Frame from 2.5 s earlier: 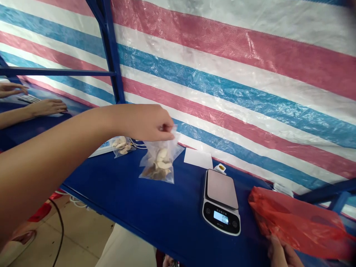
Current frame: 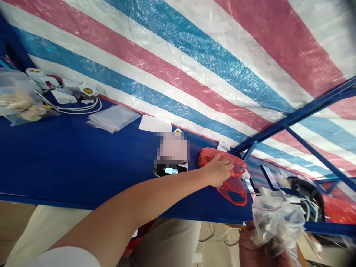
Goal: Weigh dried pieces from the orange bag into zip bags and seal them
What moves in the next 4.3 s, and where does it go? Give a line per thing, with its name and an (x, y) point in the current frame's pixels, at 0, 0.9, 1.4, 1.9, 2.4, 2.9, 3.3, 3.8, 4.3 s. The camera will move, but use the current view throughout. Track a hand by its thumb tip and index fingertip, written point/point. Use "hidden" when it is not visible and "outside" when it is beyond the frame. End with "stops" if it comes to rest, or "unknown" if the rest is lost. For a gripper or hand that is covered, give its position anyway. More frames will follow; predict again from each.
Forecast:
orange plastic bag: (229, 172) (225, 180) (199, 168) (194, 172) (197, 171) (195, 172) (199, 169) (201, 177) (204, 174)
clear zip bag: (283, 224) (278, 202) (261, 196) (248, 187) (239, 175) (236, 178) (232, 173) (232, 171) (230, 170)
clear zip bag: (268, 220) (267, 198) (256, 193) (247, 186) (239, 175) (236, 178) (232, 173) (232, 171) (230, 170)
left hand: (222, 179)/(224, 178) (233, 156)/(227, 158) (223, 158)/(235, 159) (220, 162)/(247, 160) (221, 160)/(243, 153) (221, 157)/(244, 149) (217, 153)/(236, 147) (220, 166)/(224, 166) (216, 160)/(220, 166)
right hand: (282, 239)/(274, 220) (276, 208)/(278, 195) (255, 201)/(275, 203) (240, 188)/(259, 187) (236, 177)/(242, 169) (234, 181)/(235, 172) (232, 176)/(232, 171) (228, 172)/(227, 167) (234, 171)/(229, 164)

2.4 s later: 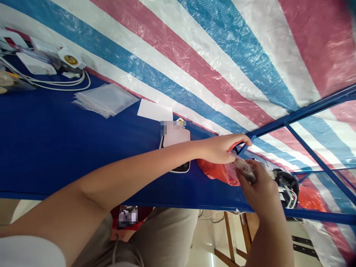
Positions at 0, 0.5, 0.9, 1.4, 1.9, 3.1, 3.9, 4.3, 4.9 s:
clear zip bag: (243, 169) (239, 171) (236, 167) (235, 165) (233, 164) (233, 164) (231, 169) (230, 170) (234, 168)
clear zip bag: (243, 169) (239, 171) (236, 167) (234, 165) (233, 164) (233, 164) (231, 169) (229, 169) (233, 168)
left hand: (231, 154)/(254, 149) (230, 152)/(255, 145) (226, 147)/(246, 142) (225, 159)/(229, 160) (222, 153)/(224, 159) (228, 154)/(227, 159) (225, 159)/(224, 164) (226, 160)/(226, 163) (232, 156)/(233, 159)
right hand: (240, 171)/(245, 163) (237, 174)/(237, 166) (236, 169)/(235, 164) (231, 166)/(230, 161) (238, 165)/(231, 158) (237, 163)/(234, 156) unknown

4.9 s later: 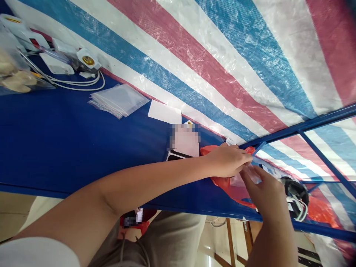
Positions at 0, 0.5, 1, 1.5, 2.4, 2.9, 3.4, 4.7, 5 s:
clear zip bag: (245, 177) (242, 172) (256, 169) (290, 216) (169, 181) (165, 179) (157, 183) (131, 178) (130, 178)
clear zip bag: (245, 177) (242, 172) (256, 169) (294, 215) (169, 177) (163, 175) (147, 128) stops
left hand: (245, 164)/(245, 167) (240, 158)/(249, 161) (243, 154)/(251, 149) (279, 200)/(274, 165) (151, 171)/(146, 154) (155, 166)/(150, 159) (137, 114)/(129, 100) (113, 179)/(126, 153) (109, 179)/(121, 153)
right hand: (240, 171)/(244, 170) (248, 172)/(246, 174) (263, 172)/(260, 171) (305, 235)/(298, 219) (192, 182)/(180, 180) (192, 181)/(183, 179) (181, 181)/(174, 182) (137, 211)/(152, 177) (141, 210)/(156, 179)

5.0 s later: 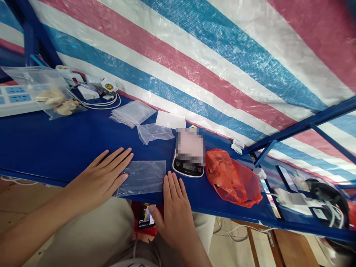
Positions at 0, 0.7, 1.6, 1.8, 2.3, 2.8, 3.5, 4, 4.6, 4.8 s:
clear zip bag: (142, 177) (132, 177) (130, 148) (135, 109) (133, 113) stops
clear zip bag: (154, 133) (154, 133) (154, 133) (154, 133) (154, 133) (153, 139) (138, 166) (139, 163) stops
left hand: (125, 177)/(134, 155) (121, 165)/(118, 158) (131, 126)/(122, 124) (141, 88)/(131, 92) (128, 100)/(114, 107) (140, 137)/(135, 133) (118, 170)/(119, 168) (121, 164)/(127, 154) (124, 170)/(139, 154) (120, 170)/(130, 150)
right hand: (152, 205)/(164, 177) (165, 200)/(169, 182) (165, 199)/(169, 182) (166, 198)/(168, 182) (166, 198)/(168, 183) (170, 198)/(170, 183) (155, 180)/(151, 168) (115, 177)/(131, 155) (119, 174)/(137, 152) (133, 174)/(151, 154)

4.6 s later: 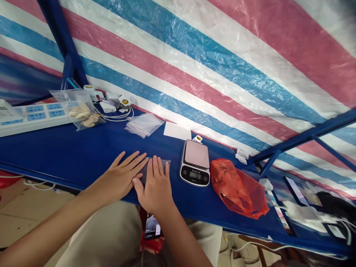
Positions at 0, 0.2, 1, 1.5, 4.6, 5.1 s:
orange plastic bag: (238, 189) (238, 189) (238, 189) (238, 189) (238, 180) (236, 182)
clear zip bag: (150, 169) (148, 170) (149, 164) hidden (140, 124) (140, 124)
left hand: (139, 176)/(151, 162) (135, 177)/(143, 158) (140, 155)/(136, 152) unknown
right hand: (135, 180)/(150, 160) (146, 180)/(162, 162) (206, 196)/(199, 189) (205, 197)/(197, 191) unknown

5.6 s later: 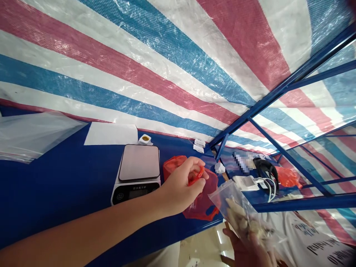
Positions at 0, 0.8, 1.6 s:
clear zip bag for pale slices: (244, 219) (202, 173) (205, 171)
right hand: (246, 229)/(241, 214) (207, 177)/(204, 169) (222, 171)/(216, 167)

